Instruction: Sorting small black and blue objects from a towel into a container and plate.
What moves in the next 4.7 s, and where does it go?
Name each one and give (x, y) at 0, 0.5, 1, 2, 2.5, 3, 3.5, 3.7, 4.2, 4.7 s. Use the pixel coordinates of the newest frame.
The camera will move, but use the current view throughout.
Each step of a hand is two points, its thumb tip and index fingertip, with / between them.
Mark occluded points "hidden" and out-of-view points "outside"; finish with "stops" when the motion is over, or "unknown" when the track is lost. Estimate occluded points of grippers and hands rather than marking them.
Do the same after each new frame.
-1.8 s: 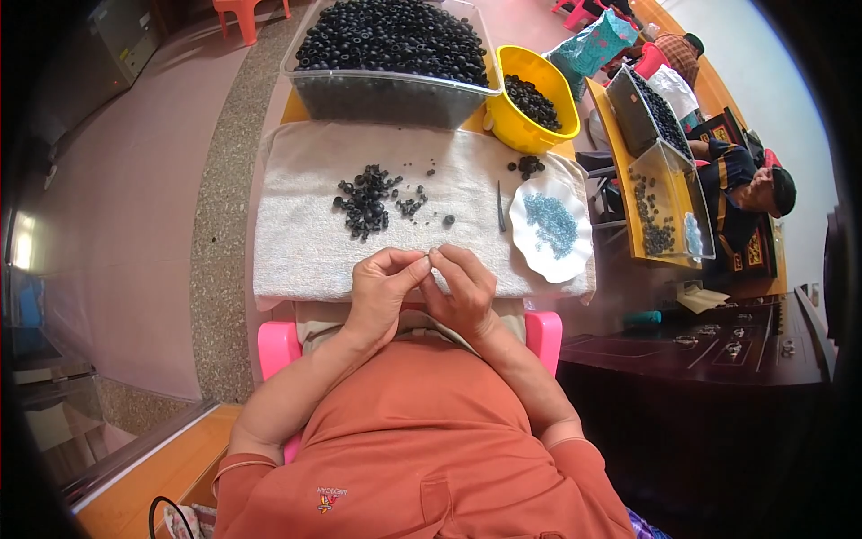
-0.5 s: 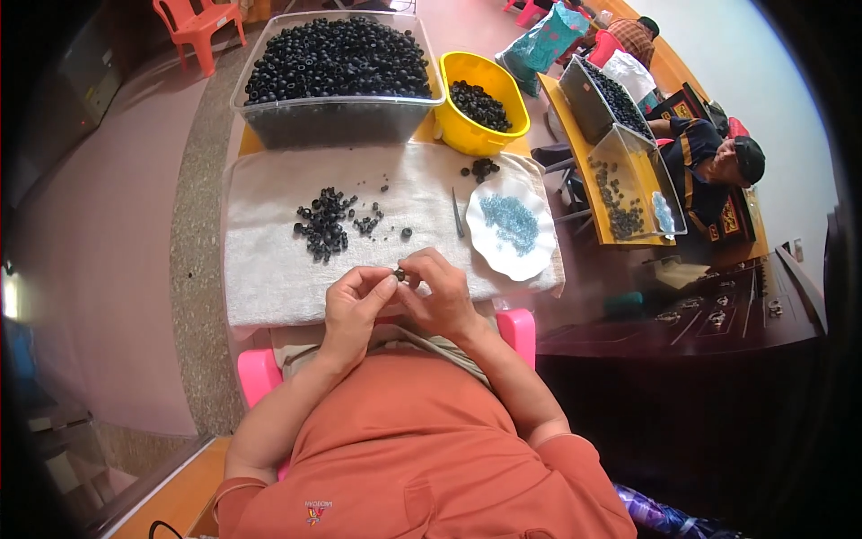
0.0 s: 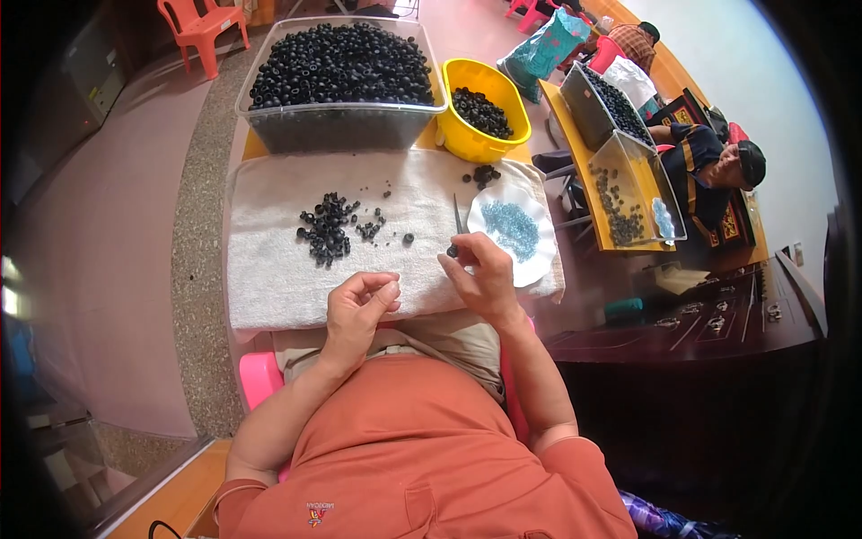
small black plastic cap: (453, 251) (466, 237) hidden hidden hidden hidden hidden hidden hidden hidden
left hand: (392, 286)/(395, 280) (392, 285)/(393, 280) (389, 286)/(391, 279) (392, 285)/(394, 280) (392, 283)/(394, 278) (387, 281)/(390, 276) (382, 277)/(383, 273) stops
right hand: (444, 259)/(456, 242) (458, 247)/(467, 229) (502, 126)/(507, 112) (368, 224)/(364, 211) (374, 215)/(366, 208) (359, 225)/(360, 211) (358, 227)/(344, 216) (352, 227)/(340, 216) (350, 229)/(343, 220) (324, 233)/(313, 225)

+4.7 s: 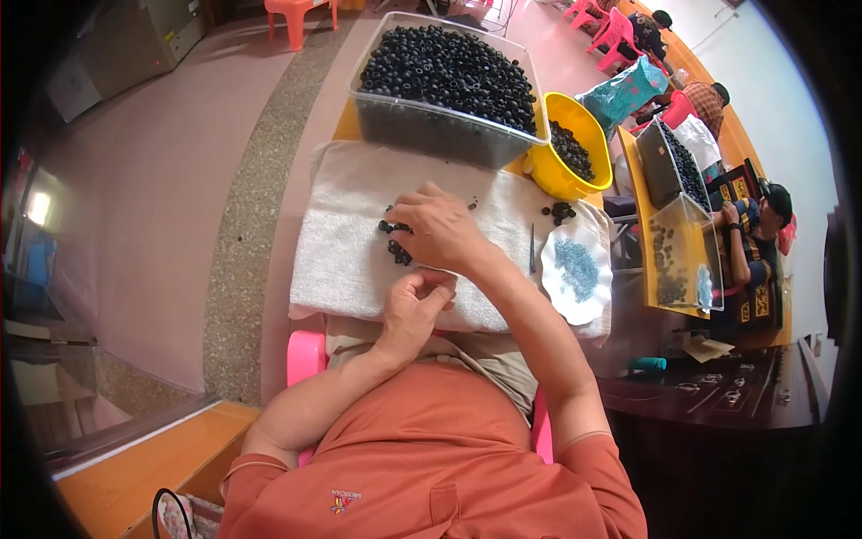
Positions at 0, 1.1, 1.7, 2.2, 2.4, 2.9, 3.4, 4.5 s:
small black plastic cap: hidden (450, 262) (456, 276) (455, 282) (453, 283) (455, 282) (457, 286) (439, 273)
left hand: (451, 284)/(452, 281) (436, 265)/(442, 260) (447, 275)/(454, 277) (447, 280)/(450, 275) (447, 280)/(450, 273) (450, 285)/(451, 275) (453, 291)/(453, 280) (439, 279)/(437, 270)
right hand: (406, 232)/(395, 221) (452, 271)/(457, 255) (456, 292)/(457, 272) (457, 294)/(459, 281) (465, 294)/(469, 286) (522, 282)/(526, 276) (581, 300)/(581, 294) (519, 306)/(513, 296)

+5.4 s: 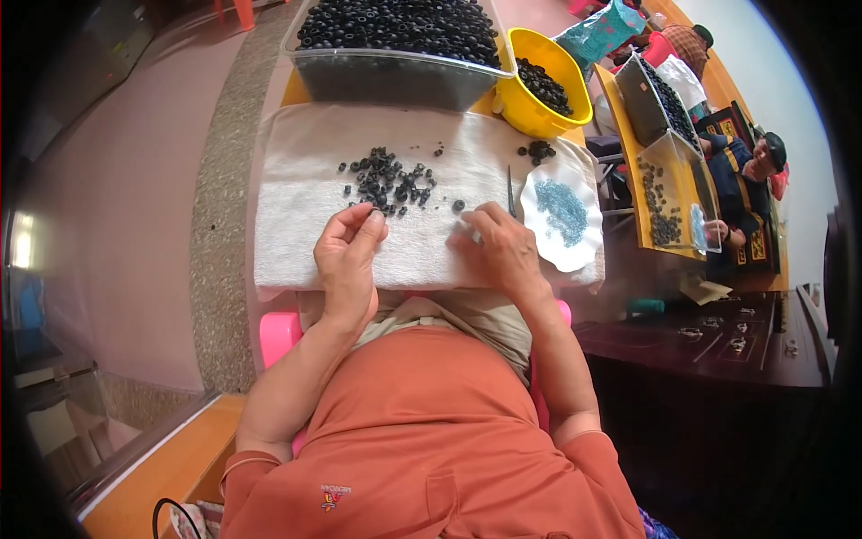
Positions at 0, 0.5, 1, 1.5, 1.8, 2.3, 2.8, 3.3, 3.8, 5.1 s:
small black plastic cap: (376, 212) (373, 207) (376, 208) (381, 210) (382, 210) (384, 211) (386, 211) (388, 216) (392, 217) (397, 218)
left hand: (376, 216)/(371, 207) (373, 213)/(366, 205) (376, 217)/(369, 207) (380, 218)/(374, 208) (381, 217)/(375, 208) (384, 218)/(379, 208) (386, 217)/(382, 209) (387, 222)/(382, 211) (389, 225)/(385, 213) (396, 228)/(391, 218)
right hand: (458, 240)/(468, 224) (458, 211)/(461, 194) (449, 209)/(443, 202) (432, 210)/(431, 199) (438, 211)/(435, 202) (444, 213)/(432, 199) (513, 223)/(512, 212) (559, 231)/(559, 222) (552, 231)/(551, 228) (546, 222)/(548, 217)

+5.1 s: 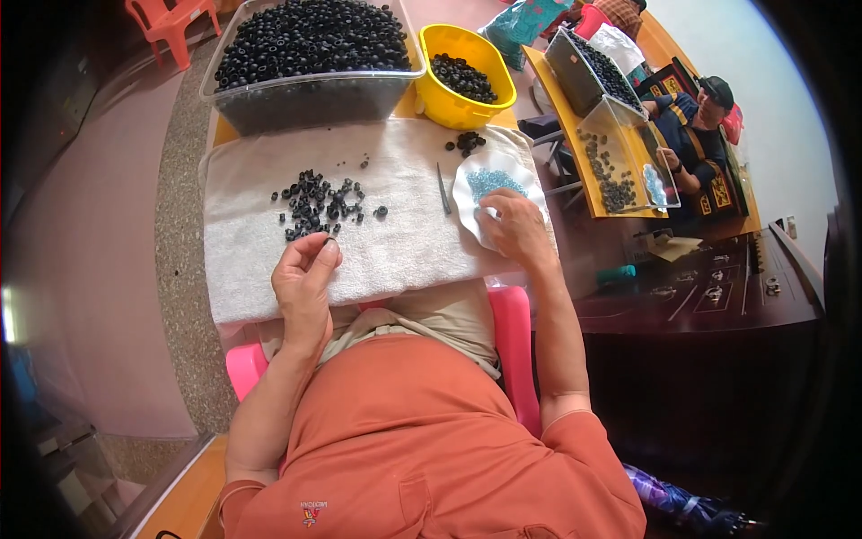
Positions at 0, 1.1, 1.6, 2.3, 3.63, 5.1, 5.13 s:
small black plastic cap: (331, 237) (334, 241) (341, 244) (352, 249) (391, 273) (392, 265) (392, 265)
left hand: (332, 247)/(327, 237) (335, 249)/(330, 239) (341, 251)/(336, 242) (352, 256)/(348, 245) (382, 269)/(383, 268) (379, 267)/(385, 258) (379, 268)/(384, 259)
right hand: (484, 212)/(487, 207) (490, 209)/(484, 203) (494, 193)/(492, 187) (476, 215)/(475, 211) (400, 269)/(400, 264) stops

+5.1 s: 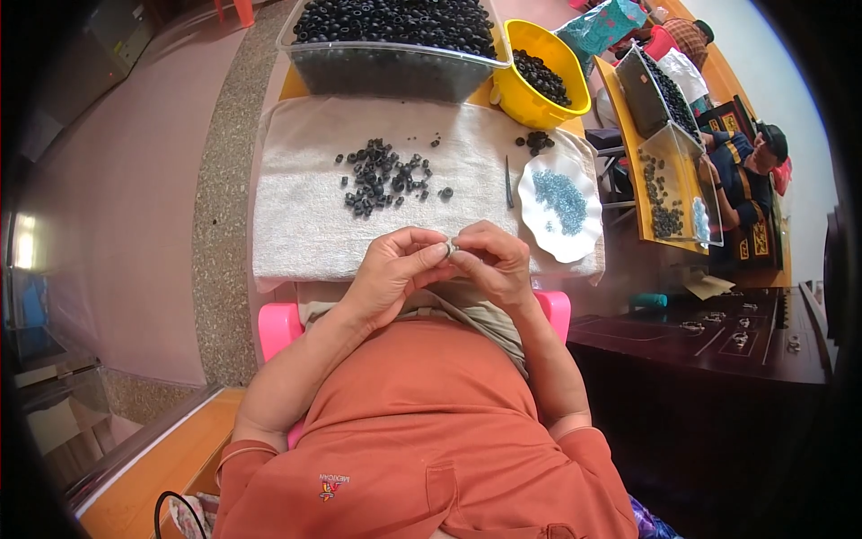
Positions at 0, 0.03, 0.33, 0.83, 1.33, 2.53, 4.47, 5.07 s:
right hand: (457, 255)/(453, 246) (456, 256)/(453, 246) (455, 260)/(452, 250) (449, 265)/(448, 253) (455, 257)/(453, 251) (441, 254)/(446, 241) (461, 175)/(464, 174) (474, 187)/(464, 179)

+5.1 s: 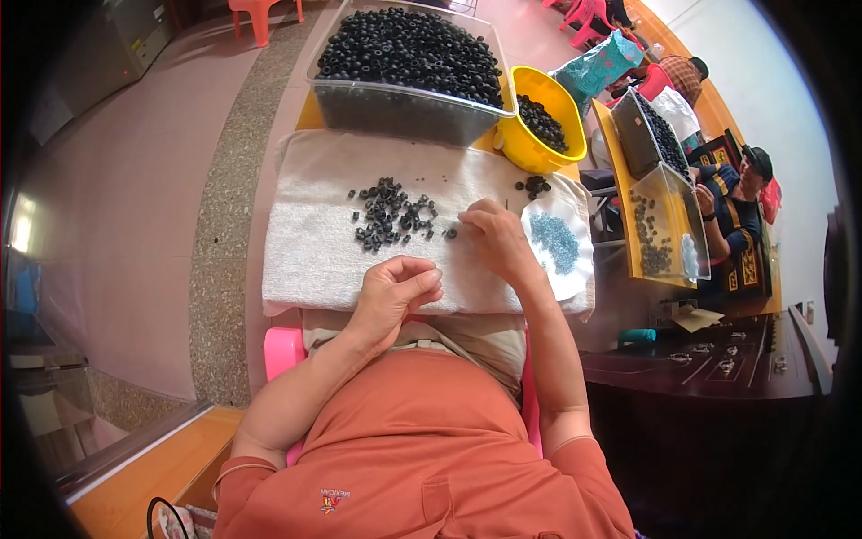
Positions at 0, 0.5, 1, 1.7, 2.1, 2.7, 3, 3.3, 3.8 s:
right hand: (475, 228)/(466, 220) (473, 232)/(468, 228) (474, 235)/(471, 228) (454, 286)/(450, 274) (450, 286)/(450, 275) (446, 282)/(443, 272) (444, 286)/(444, 269) (439, 287)/(443, 268) (428, 280)/(437, 261)

